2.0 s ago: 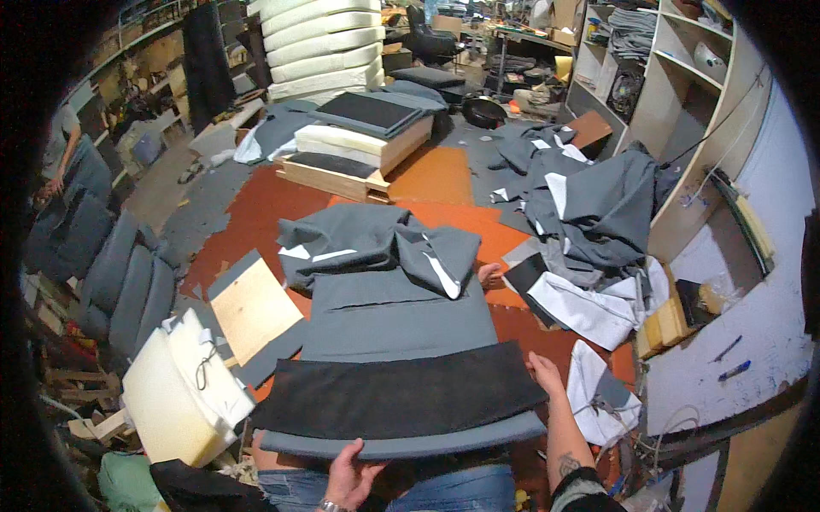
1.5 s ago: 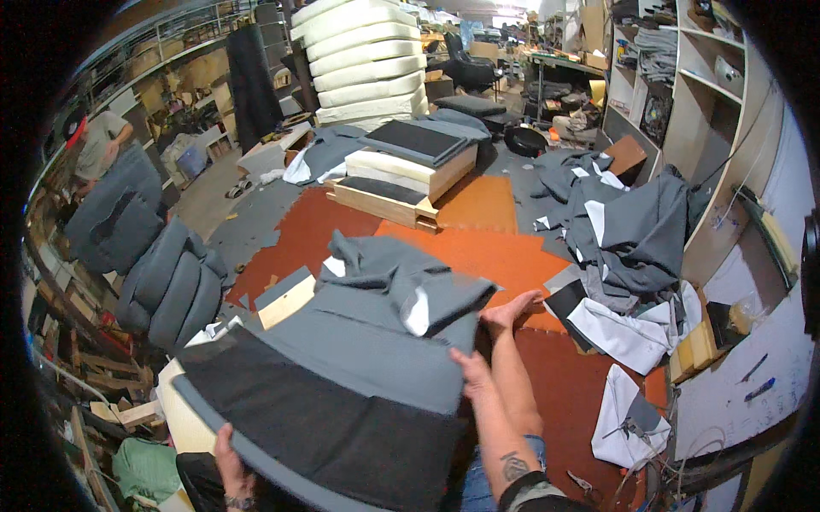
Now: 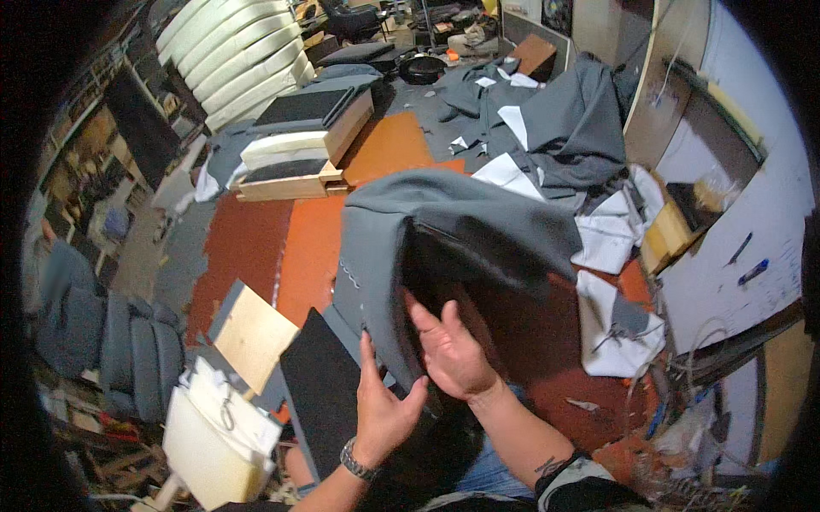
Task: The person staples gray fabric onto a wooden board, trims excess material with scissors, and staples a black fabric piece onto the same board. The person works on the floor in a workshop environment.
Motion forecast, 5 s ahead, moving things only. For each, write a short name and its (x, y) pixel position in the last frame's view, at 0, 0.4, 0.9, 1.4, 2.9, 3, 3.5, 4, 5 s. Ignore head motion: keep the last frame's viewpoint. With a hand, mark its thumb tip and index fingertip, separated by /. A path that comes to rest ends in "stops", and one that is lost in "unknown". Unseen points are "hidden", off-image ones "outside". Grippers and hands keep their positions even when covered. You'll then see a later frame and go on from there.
gray upholstered board with zippered cover and black flap: (391, 314) (356, 316) (208, 318) (190, 383) (306, 469) (297, 464) (310, 406) (316, 413) (314, 403)
left hand: (430, 379)/(361, 335) (309, 423)/(265, 358) (189, 427)/(142, 418) (141, 426)/(140, 424) (231, 479)/(240, 464) (224, 464)/(224, 449) (248, 426)/(254, 419) (333, 481)/(334, 474) (309, 474)/(330, 463)
right hand: (449, 303)/(389, 293) (321, 308)/(334, 263) (118, 328)/(85, 239) (172, 390)/(118, 377) outside/(361, 508) outside/(358, 502) (314, 463)/(321, 459) (325, 461)/(331, 454) (335, 454)/(327, 452)

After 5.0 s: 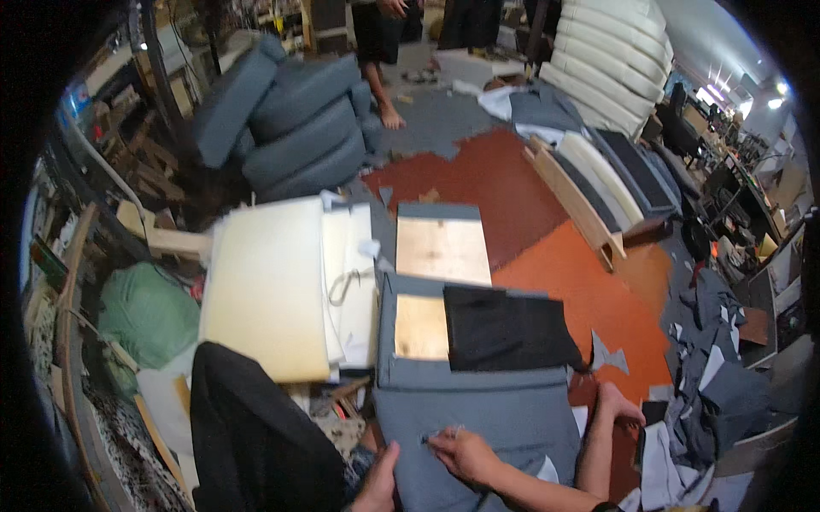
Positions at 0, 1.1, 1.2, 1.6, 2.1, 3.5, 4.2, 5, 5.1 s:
gray upholstered board with zippered cover and black flap: (474, 399) (477, 383) (478, 382) (478, 377) (483, 384) (482, 385) (496, 378) (529, 349) (527, 349)
left hand: (395, 444)/(410, 444) (393, 438)/(412, 442) (392, 438)/(412, 441) (387, 438)/(413, 442) (389, 443)/(410, 445) (450, 474)/(415, 440) (432, 342)/(407, 354) (462, 390)/(434, 378) (463, 390)/(435, 376)
right hand: (436, 451)/(428, 440) (419, 450)/(417, 447) (421, 454)/(417, 450) (396, 441)/(393, 439) (406, 443)/(405, 444) (433, 428)/(428, 421) (436, 416)/(432, 408) (455, 369)/(450, 360) (458, 374)/(452, 365)

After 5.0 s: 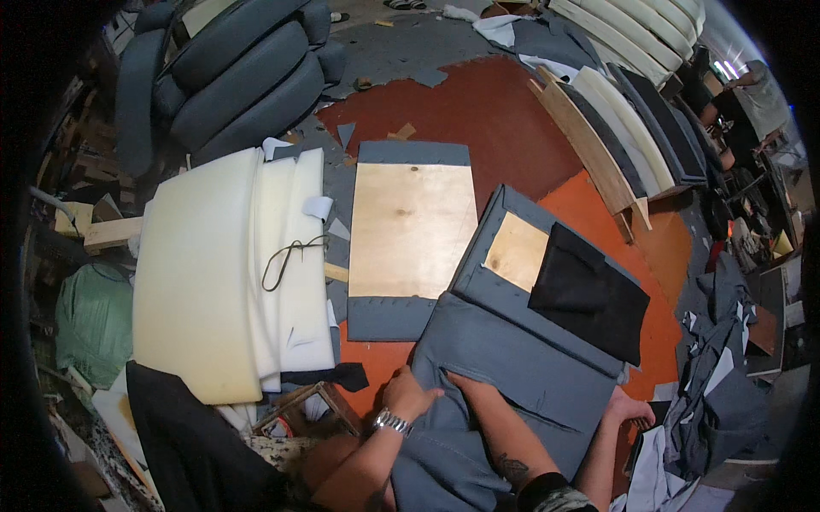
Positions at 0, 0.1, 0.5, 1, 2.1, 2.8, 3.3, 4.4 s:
left hand: (439, 394)/(406, 374) (439, 395)/(406, 373) (434, 372)/(413, 371) (427, 347)/(430, 357) (430, 347)/(431, 361) (433, 350)/(432, 362) (433, 349)/(432, 363) (426, 387)/(400, 379)
right hand: (430, 368)/(426, 352) (434, 375)/(428, 360) (437, 385)/(429, 372) (433, 404)/(423, 391) (436, 418)/(425, 403) (436, 418)/(426, 406) (441, 414)/(440, 406) (434, 369)/(435, 348)

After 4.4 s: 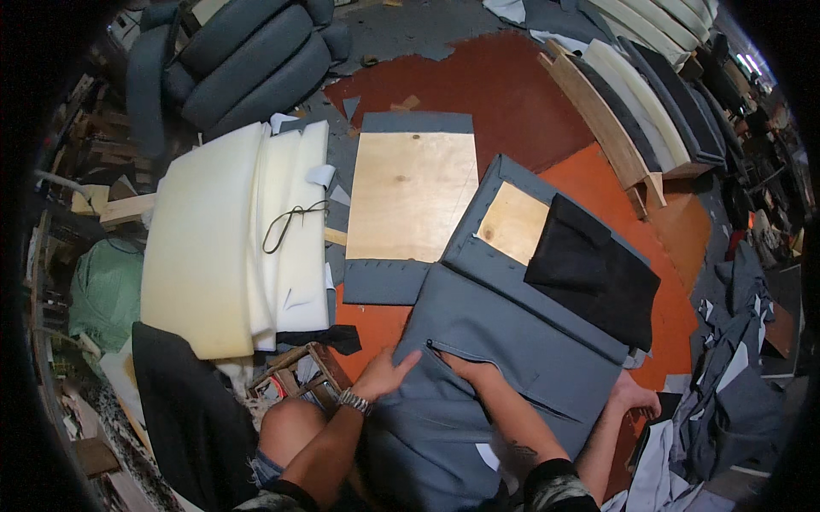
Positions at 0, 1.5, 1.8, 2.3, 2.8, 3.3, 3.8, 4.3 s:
left hand: (420, 355)/(397, 347) (434, 361)/(405, 357) (433, 352)/(407, 349) (405, 327)/(404, 337) (403, 331)/(399, 343) (411, 343)/(393, 356) (391, 331)/(387, 360) (410, 339)/(389, 354)
right hand: (432, 338)/(435, 317) (438, 322)/(444, 305) (439, 332)/(443, 314) (442, 375)/(440, 361) (435, 361)/(432, 347) (434, 367)/(431, 354) (426, 375)/(420, 362) (437, 373)/(433, 363)

